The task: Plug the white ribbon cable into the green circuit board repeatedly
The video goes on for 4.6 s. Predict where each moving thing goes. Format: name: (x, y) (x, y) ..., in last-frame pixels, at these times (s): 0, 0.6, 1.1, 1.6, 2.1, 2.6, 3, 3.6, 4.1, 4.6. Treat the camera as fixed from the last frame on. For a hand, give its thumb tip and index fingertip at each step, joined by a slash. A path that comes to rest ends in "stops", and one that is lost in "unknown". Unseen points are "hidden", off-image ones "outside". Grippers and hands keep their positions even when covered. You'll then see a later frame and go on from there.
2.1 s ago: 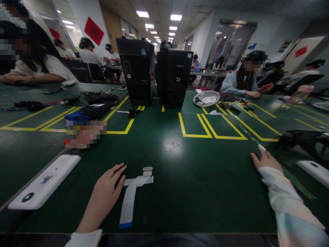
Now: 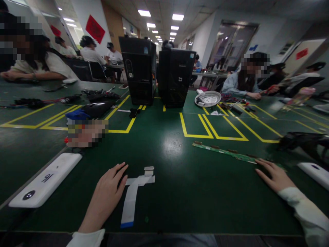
white ribbon cable: (133, 189) (133, 189) (133, 189) (133, 189) (133, 189) (161, 174) (163, 191) (163, 191) stops
long green circuit board: (229, 153) (182, 149) (153, 153) stops
right hand: (257, 169)/(255, 161) (203, 156)/(202, 148) (170, 165)/(175, 153) (183, 160)/(177, 153) (182, 163)/(176, 155) (181, 165)/(176, 155) (181, 167)/(177, 156) (183, 168)/(177, 156) stops

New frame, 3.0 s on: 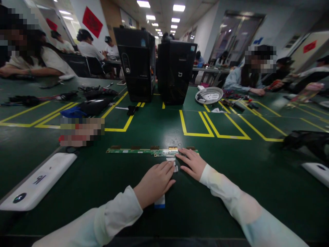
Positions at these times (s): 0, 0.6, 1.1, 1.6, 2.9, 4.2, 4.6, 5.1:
white ribbon cable: (161, 192) (161, 192) (161, 192) (159, 190) (158, 176) (165, 178) (219, 190) (249, 178)
long green circuit board: (152, 152) (152, 152) (152, 152) (152, 152) (152, 152) (159, 154) (217, 164) (264, 170)
left hand: (175, 181)/(177, 168) (173, 181)/(176, 167) (172, 179)/(175, 166) (171, 175)/(176, 166) (144, 173)/(147, 163) (131, 179)/(133, 166) stops
right hand: (180, 167)/(176, 155) (182, 168)/(176, 155) (182, 168)/(176, 156) (182, 170)/(176, 156) (180, 169)/(176, 155) (180, 175)/(173, 163) (238, 191)/(228, 179) (269, 192)/(264, 181)

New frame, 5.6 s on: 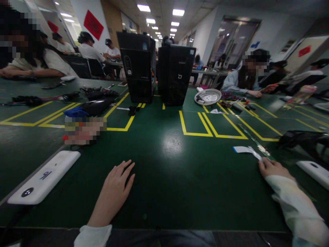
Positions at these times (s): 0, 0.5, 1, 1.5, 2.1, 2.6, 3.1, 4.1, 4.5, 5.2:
white ribbon cable: (248, 150) (249, 156) (221, 152) (171, 146) (146, 181) stops
long green circuit board: (266, 152) (269, 155) (269, 155) (269, 155) (269, 155) (269, 155) (269, 156) (220, 154) (176, 146) (161, 148)
right hand: (258, 157)/(259, 158) (260, 159)/(262, 161) (232, 158)/(231, 152) (182, 148)/(180, 142) (161, 185)/(156, 168) (228, 140)/(235, 137) (249, 148)/(260, 150) (221, 165)/(219, 155) (175, 157)/(177, 148) (156, 162)/(161, 150)

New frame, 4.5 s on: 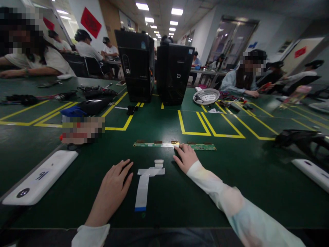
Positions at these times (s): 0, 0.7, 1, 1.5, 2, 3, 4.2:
white ribbon cable: (144, 180) (144, 180) (144, 180) (144, 180) (144, 180) (160, 186) (161, 183)
long green circuit board: (175, 145) (160, 148) (160, 148) (160, 148) (152, 149) stops
left hand: (132, 175)/(132, 163) (132, 175)/(132, 163) (132, 175)/(133, 163) (132, 175)/(133, 163) (137, 177)/(141, 165) (171, 170)/(175, 161) (171, 168)/(174, 160)
right hand: (174, 156)/(175, 147) (155, 161)/(160, 150) (170, 157)/(166, 147) (189, 159)/(183, 151) (177, 162)/(174, 152) stops

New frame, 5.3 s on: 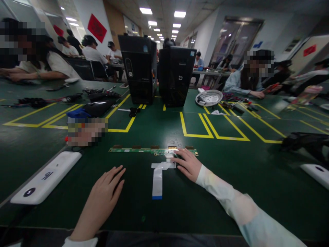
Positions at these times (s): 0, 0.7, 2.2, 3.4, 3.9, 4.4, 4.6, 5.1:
white ribbon cable: (158, 174) (179, 183) hidden (157, 164) (142, 188) stops
long green circuit board: (153, 151) (176, 157) hidden (270, 158) (270, 158) (270, 158) (270, 158) (275, 163)
left hand: (124, 182)/(125, 169) (129, 177)/(130, 165) (129, 177)/(129, 165) (128, 176)/(130, 165) stops
right hand: (178, 166)/(171, 159) (195, 181)/(188, 169) unknown

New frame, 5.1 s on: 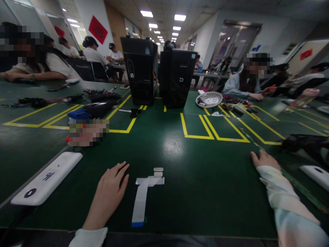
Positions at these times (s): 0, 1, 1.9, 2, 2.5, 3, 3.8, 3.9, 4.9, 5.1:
white ribbon cable: (142, 190) (142, 190) (142, 190) (142, 190) (142, 190) (157, 181) (163, 187) (163, 186) (161, 188) (161, 188)
long green circuit board: (275, 164) (233, 159) (161, 151) (160, 151) (160, 151) (157, 152) stops
left hand: (128, 176)/(128, 165) (129, 177)/(128, 165) (128, 176)/(128, 165) (129, 176)/(128, 165) (129, 176)/(129, 165) (153, 189)/(160, 175) (176, 181)/(177, 166) (175, 179)/(177, 165) (173, 174)/(176, 164) (173, 172)/(176, 162)
right hand: (252, 152)/(260, 152) (231, 171)/(225, 161) (158, 169)/(157, 158) (160, 169)/(159, 157) (189, 161)/(184, 153) (184, 168)/(180, 156) stops

